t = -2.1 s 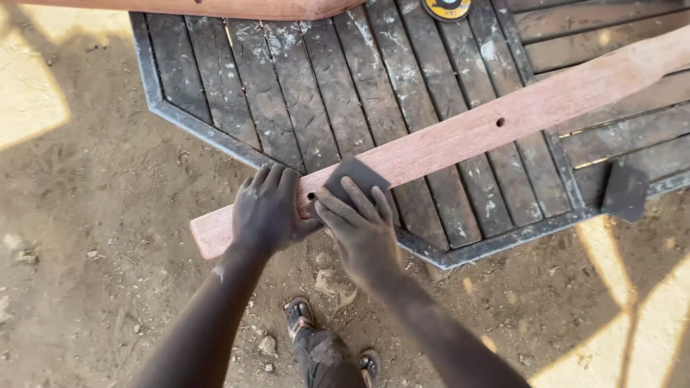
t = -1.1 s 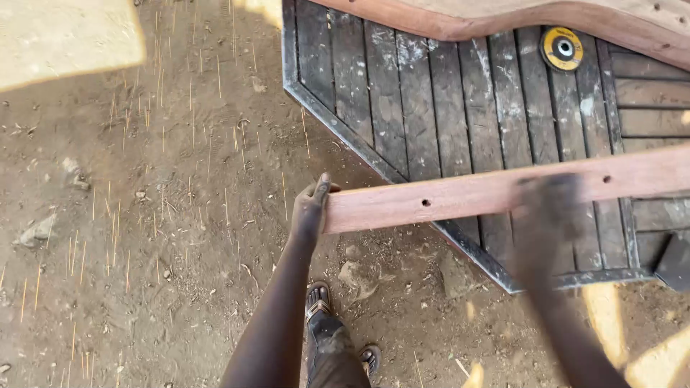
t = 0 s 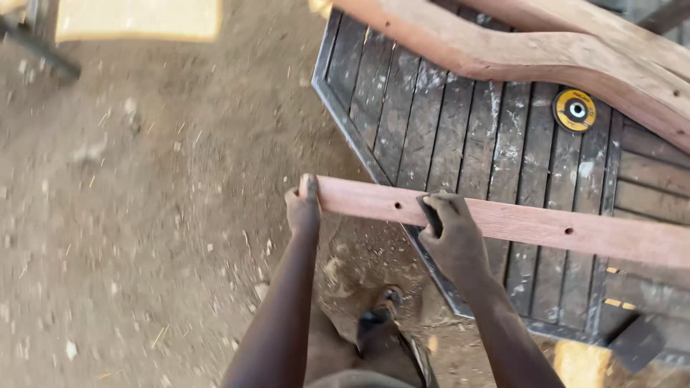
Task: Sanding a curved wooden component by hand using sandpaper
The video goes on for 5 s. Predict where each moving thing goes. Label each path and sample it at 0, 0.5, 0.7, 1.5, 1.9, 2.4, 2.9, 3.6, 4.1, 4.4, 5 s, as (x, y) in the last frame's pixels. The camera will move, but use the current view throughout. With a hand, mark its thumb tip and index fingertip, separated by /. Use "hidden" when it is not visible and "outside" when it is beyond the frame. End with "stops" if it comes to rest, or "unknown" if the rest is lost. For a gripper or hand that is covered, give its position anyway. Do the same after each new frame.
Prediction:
long pinkish wooden rail with drilled holes: (539, 226) (558, 230) (564, 233) (466, 209) (553, 227) (549, 235) (549, 235) (553, 235) (497, 226) (517, 227) (471, 219)
dark folded sandpaper piece: (432, 214) (466, 214) (470, 213) (320, 195) (473, 216) (441, 204) (431, 206) (488, 211) (365, 193) (393, 193) (331, 191)
left hand: (315, 176)/(302, 190) (331, 188)/(304, 207) (325, 186)/(285, 180) (295, 188)/(302, 174) (308, 207)/(311, 210) (440, 223)/(434, 215) (451, 227)/(453, 233) (301, 185)/(300, 179) (298, 182)/(301, 170) (300, 182)/(301, 173) (291, 186)/(302, 171)
right hand: (427, 229)/(425, 200) (481, 207)/(468, 190) (467, 206)/(472, 192) (312, 188)/(311, 167) (469, 213)/(472, 187) (450, 193)/(482, 154) (411, 205)/(447, 164) (472, 222)/(490, 182) (348, 203)/(360, 170) (379, 208)/(395, 175) (318, 198)/(332, 169)

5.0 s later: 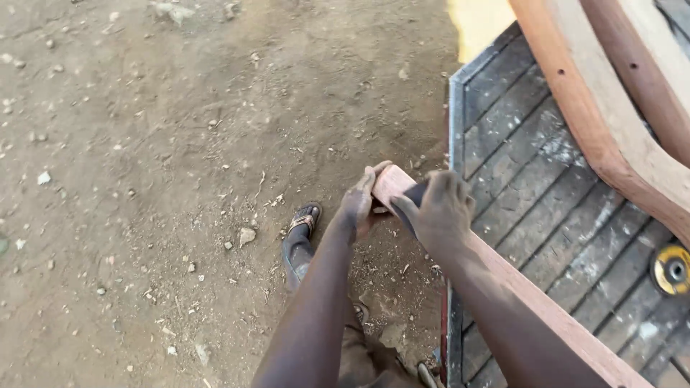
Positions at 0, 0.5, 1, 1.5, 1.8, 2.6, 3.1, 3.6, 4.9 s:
long pinkish wooden rail with drilled holes: (561, 325) (529, 303) (527, 294) (546, 311) (540, 298) (586, 323) (617, 362) (610, 366) (591, 367)
dark folded sandpaper piece: (413, 199) (394, 186) (392, 182) (404, 198) (389, 172) (411, 197) hidden hidden hidden
left hand: (373, 168)/(389, 161) (357, 156)/(393, 162) (351, 152)/(388, 159) (357, 153)/(388, 160) (362, 165)/(383, 172) (375, 144)/(398, 165) (386, 144)/(388, 166) (373, 156)/(370, 170) (363, 145)/(358, 169)
right hand: (396, 198)/(428, 179) (372, 181)/(410, 163) (373, 189)/(408, 167) (387, 204)/(419, 183) (369, 177)/(406, 154) (409, 188)/(429, 158) (635, 379)/(652, 379) (470, 252)/(484, 248) (487, 284)/(501, 260)

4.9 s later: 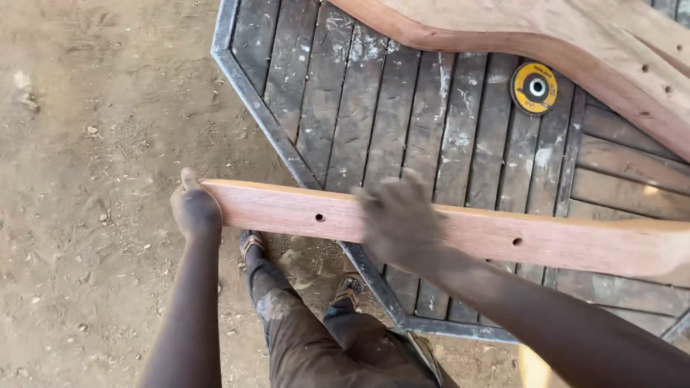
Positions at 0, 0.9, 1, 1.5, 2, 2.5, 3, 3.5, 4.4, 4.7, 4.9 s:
long pinkish wooden rail with drilled holes: (491, 235) (488, 234) (488, 230) (484, 231) (513, 231) (490, 231) (481, 230) (487, 232) (480, 232) (505, 233) (481, 230)
dark folded sandpaper piece: hidden hidden hidden hidden hidden hidden (568, 234) (395, 210) (515, 243) (459, 229) (393, 220)
left hand: (186, 171)/(209, 192) (186, 177)/(208, 188) (187, 175)/(208, 188) (182, 175)/(207, 192) (182, 176)/(202, 187) (199, 171)/(196, 180) (286, 164)/(282, 183) (286, 165)/(275, 186) (280, 168)/(273, 186) stops
right hand: (364, 226)/(359, 198) (346, 216)/(334, 169) (294, 212)/(283, 172) (543, 223)/(556, 198) (408, 200)/(418, 168) (364, 182)/(371, 157) (569, 215)/(586, 190) (394, 191)/(405, 175) (512, 216)/(529, 214) (418, 212)/(431, 209) (350, 203)/(366, 194)

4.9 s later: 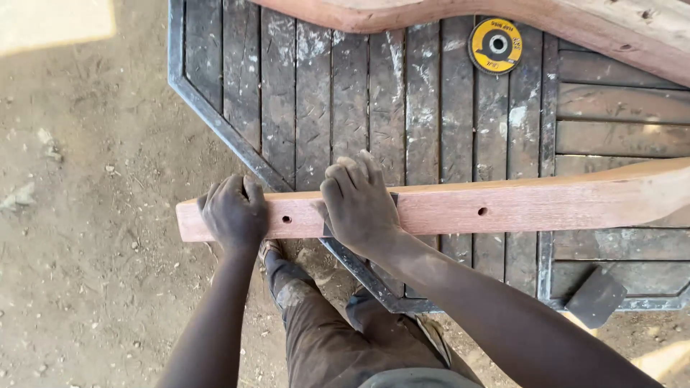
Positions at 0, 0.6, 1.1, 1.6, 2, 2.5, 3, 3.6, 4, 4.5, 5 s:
long pinkish wooden rail with drilled holes: (458, 208) (461, 211) (453, 207) (490, 210) (491, 214) (463, 210) (462, 211) (469, 215) (479, 212) (461, 208) (470, 210)
dark folded sandpaper piece: (361, 212) (348, 220) (503, 214) (411, 226) (411, 221) (488, 224) (344, 219) hidden hidden hidden (579, 202)
left hand: (248, 179)/(246, 196) (248, 182)/(249, 199) (240, 184)/(243, 195) (243, 182)/(242, 194) (218, 179)/(217, 196) (214, 182)/(221, 196) (212, 184)/(217, 200) (218, 187)/(222, 201) (214, 188)/(214, 201) (216, 188)/(220, 195) (300, 184)/(294, 194)
right hand: (317, 202)/(330, 192) (305, 216)/(317, 208) (502, 189)/(515, 183) (405, 201)/(414, 198) (404, 202)/(413, 204) (492, 197)/(501, 181) (273, 221)/(287, 200) (369, 184)/(377, 178) (387, 194)/(406, 172) (338, 168)/(356, 154) (591, 182)/(611, 175)

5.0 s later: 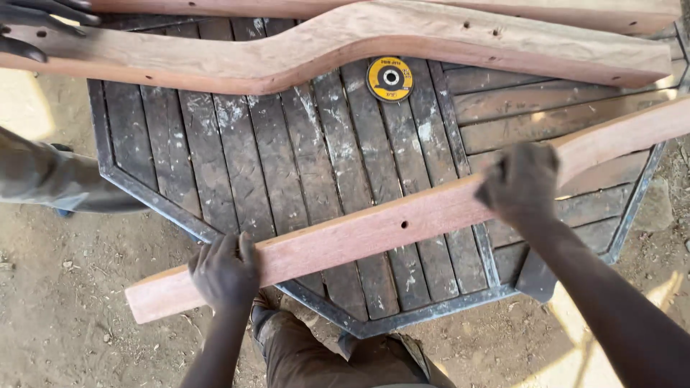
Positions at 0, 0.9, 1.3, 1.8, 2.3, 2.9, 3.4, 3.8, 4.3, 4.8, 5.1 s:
long pinkish wooden rail with drilled holes: (404, 220) (402, 221) (429, 213) (397, 223) (398, 222) (376, 230) (402, 220) (399, 222) (396, 225) (394, 226) (416, 220)
dark folded sandpaper piece: (488, 191) (481, 204) (479, 198) (476, 190) (474, 182) (400, 206) (340, 225) (477, 162) (328, 218) (502, 178) hidden
left hand: (246, 235)/(243, 246) (236, 239)/(233, 254) (236, 241)/(233, 254) (233, 241)/(232, 251) (235, 242)/(231, 253) stops
right hand: (492, 172)/(505, 163) (476, 180)/(493, 169) (350, 222)/(360, 216) (301, 229)/(314, 216) (482, 164)/(505, 158) (398, 200)/(412, 187) (273, 229)/(288, 203) (478, 139)/(506, 137) (272, 217)/(291, 192) (496, 162)/(515, 166) (343, 205)/(354, 202)

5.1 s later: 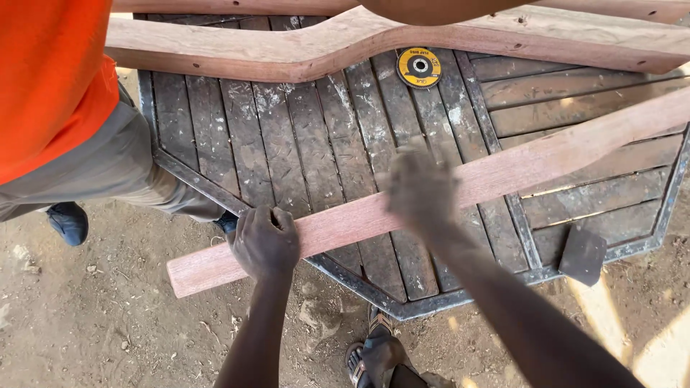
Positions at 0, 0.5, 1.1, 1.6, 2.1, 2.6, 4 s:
long pinkish wooden rail with drilled holes: (464, 183) (423, 200) (436, 193) (408, 203) (448, 189) (442, 192) (509, 170)
left hand: (278, 211)/(273, 221) (273, 213)/(270, 224) (274, 212)/(270, 225) (271, 212)/(269, 224) (274, 213)/(271, 223) (277, 214)/(275, 223) (476, 151)/(460, 169)
right hand: (387, 175)/(396, 172) (428, 158)/(443, 154) (341, 185)/(352, 178) (430, 183)/(439, 173) (379, 194)/(389, 186) (321, 204)/(326, 182) (607, 104)/(601, 106)

